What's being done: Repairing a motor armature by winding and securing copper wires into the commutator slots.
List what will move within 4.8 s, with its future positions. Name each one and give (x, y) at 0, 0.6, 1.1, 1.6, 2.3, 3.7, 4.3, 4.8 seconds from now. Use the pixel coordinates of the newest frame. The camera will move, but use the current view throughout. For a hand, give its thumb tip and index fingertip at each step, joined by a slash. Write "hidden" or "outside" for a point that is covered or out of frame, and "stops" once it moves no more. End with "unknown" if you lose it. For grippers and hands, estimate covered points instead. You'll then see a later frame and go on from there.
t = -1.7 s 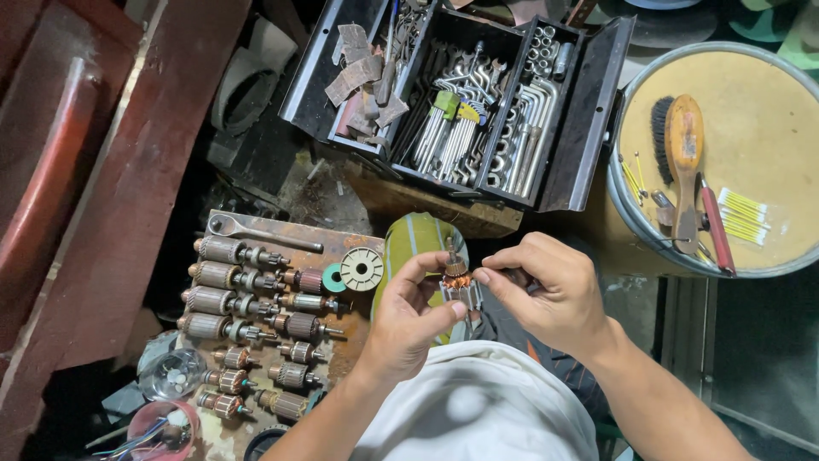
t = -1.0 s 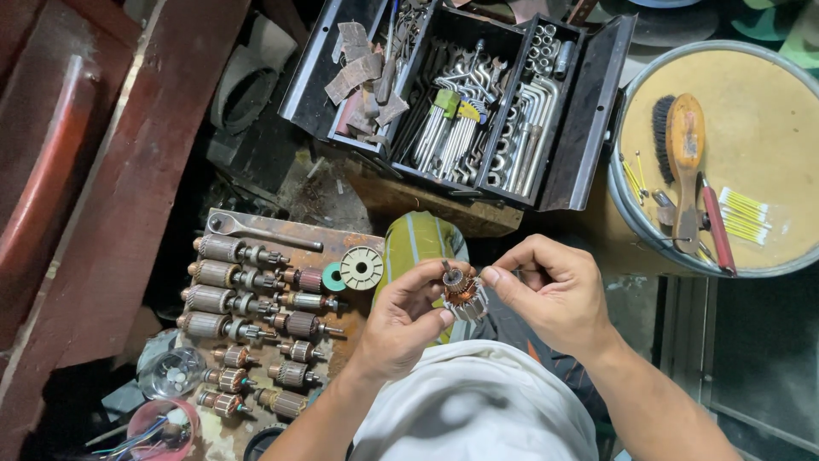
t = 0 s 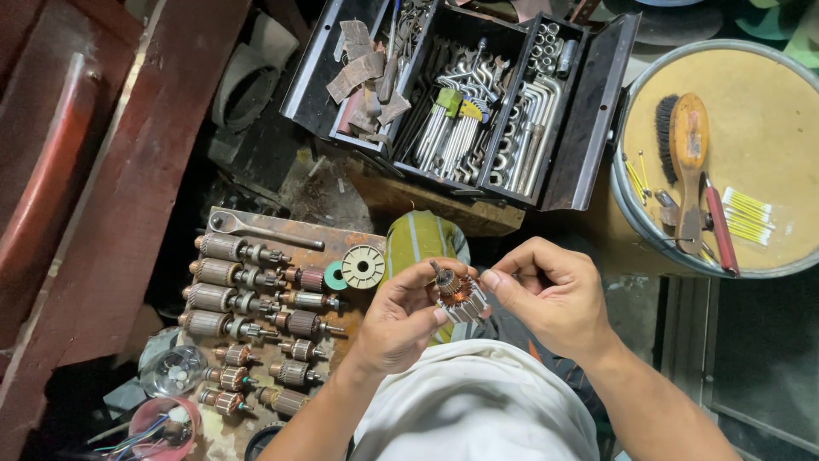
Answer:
copper-wound motor armature: (459, 295) (455, 295) (439, 271) (438, 271) (431, 271) (479, 272) (487, 267) (488, 270)
thin copper wire: (481, 278) (478, 281) (474, 284) (473, 293) (462, 308) (515, 314) (523, 308) (521, 304)
left hand: (447, 314)/(458, 272) (446, 313)/(457, 266) (422, 289)/(442, 244) (423, 288)/(441, 247) (414, 289)/(434, 249) (458, 289)/(485, 256) (466, 279)/(492, 254) (477, 273)/(481, 255)
right hand: (487, 277)/(495, 282) (488, 280)/(492, 283) (481, 287)/(475, 282) (480, 305)/(470, 296) (477, 327)/(458, 301) (538, 349)/(516, 309) (545, 324)/(526, 310) (533, 313)/(521, 303)

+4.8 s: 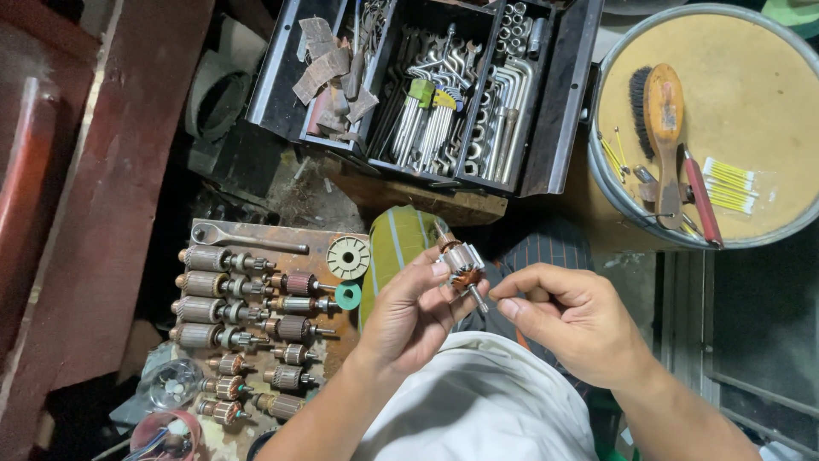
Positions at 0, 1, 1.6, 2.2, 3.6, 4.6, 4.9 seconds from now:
copper-wound motor armature: (461, 265) (457, 281) (456, 289) (459, 292) (453, 296) stops
thin copper wire: (493, 297) (472, 267) (471, 273) (475, 274) (479, 274) (473, 279) (471, 281)
left hand: (448, 269)/(454, 250) (456, 282)/(449, 266) (463, 304)/(450, 270) (450, 312)/(448, 268) (446, 313)/(447, 271) stops
right hand: (504, 305)/(493, 296) (477, 266)/(474, 270) (476, 274)/(479, 266) (481, 274)/(492, 277) (490, 268)/(503, 275) (479, 273)/(493, 282) (479, 277)/(493, 286)

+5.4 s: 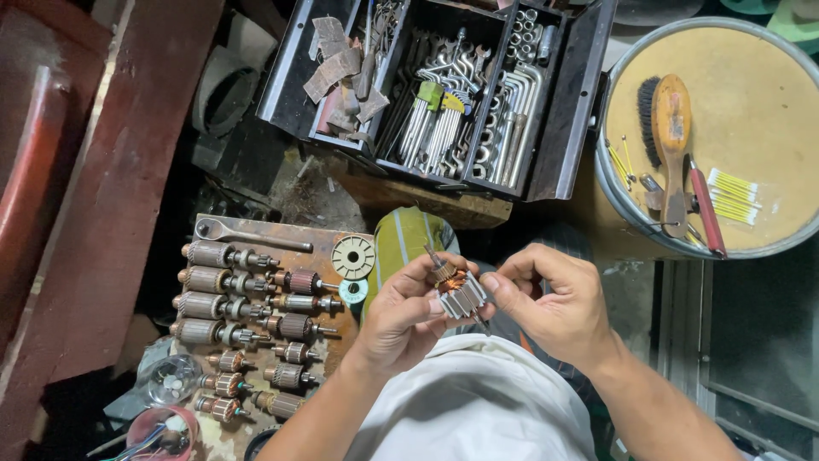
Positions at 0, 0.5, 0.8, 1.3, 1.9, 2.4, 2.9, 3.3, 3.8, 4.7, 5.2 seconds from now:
copper-wound motor armature: (458, 292) (453, 272) (451, 270) (451, 265) (450, 264) (438, 264) (407, 270) (396, 280) (409, 282) (494, 273) (502, 272)
thin copper wire: (481, 278) (481, 274) (479, 276) (479, 282) (481, 285) (467, 286) (445, 298) (424, 297) (429, 309) (520, 295) (530, 274)
green wire spool: (353, 289) (353, 289) (353, 289) (353, 289) (353, 289) (353, 289) hidden hidden hidden (391, 277) (395, 262)
left hand: (445, 309)/(461, 266) (434, 287)/(457, 244) (433, 286)/(456, 244) (434, 281)/(458, 242) (433, 279)/(453, 248) (423, 275)/(428, 249) (392, 280)/(389, 251) (384, 281)/(385, 256) (394, 285)/(401, 258) (491, 268)/(492, 262) (494, 261)/(498, 263)
right hand: (489, 274)/(499, 284) (487, 272)/(486, 275) (487, 278)/(482, 277) (484, 284)/(475, 281) (487, 292)/(480, 282) (477, 299)/(468, 288) (451, 307)/(449, 299) (435, 303)/(436, 298) (443, 316)/(444, 305) (537, 292)/(531, 290) (542, 267)/(539, 270)

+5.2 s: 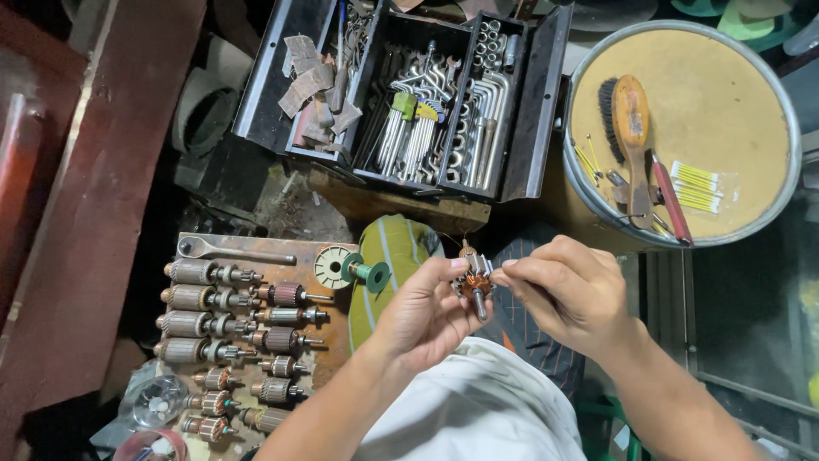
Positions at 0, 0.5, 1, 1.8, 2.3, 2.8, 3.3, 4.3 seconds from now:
copper-wound motor armature: (473, 274) (477, 277) (474, 281) (468, 287) (474, 290) (470, 298) (468, 303) (452, 272)
thin copper wire: (494, 274) (495, 265) (491, 266) (487, 271) (491, 275) (492, 283) (490, 286) (482, 288)
green wire spool: (365, 273) (365, 273) (365, 273) (365, 273) (375, 266) (387, 268) stops
left hand: (464, 264)/(470, 265) (479, 269)/(473, 267) (475, 279)/(458, 277) (473, 303)/(462, 268) (467, 309)/(466, 270) (459, 318)/(464, 283) (455, 323)/(464, 282) (437, 285)/(456, 248)
right hand: (504, 267)/(501, 270) (504, 261)/(500, 262) (498, 268)/(505, 261) (493, 275)/(503, 268) (501, 276)/(512, 274) (502, 285)/(512, 283) (498, 285)/(508, 290) (495, 297)/(484, 291)

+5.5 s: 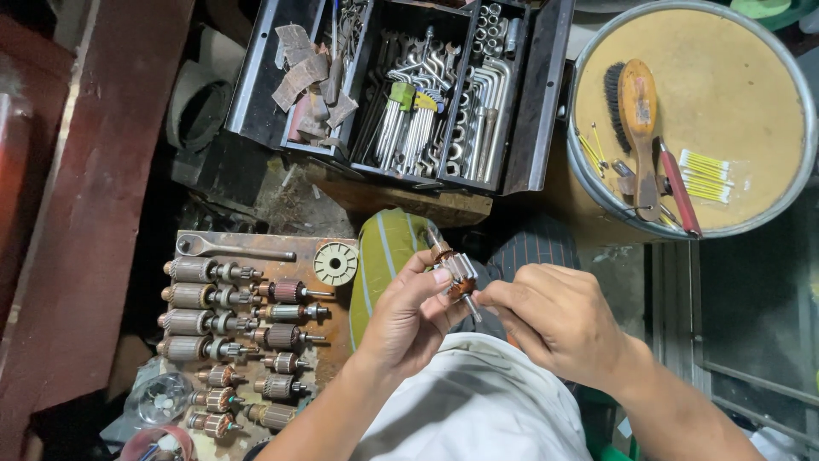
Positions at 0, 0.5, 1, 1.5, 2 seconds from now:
copper-wound motor armature: (454, 273) (462, 277) (465, 280) stops
thin copper wire: (476, 297) (483, 276) (483, 267) stops
left hand: (447, 274)/(442, 258) (462, 277)/(449, 263) (463, 281)/(451, 265) (469, 298)/(455, 269) (465, 303)/(461, 264)
right hand: (498, 303)/(484, 298) (492, 285)/(490, 273) (491, 277)/(493, 267) (492, 272)/(494, 265) (491, 270)/(499, 268)

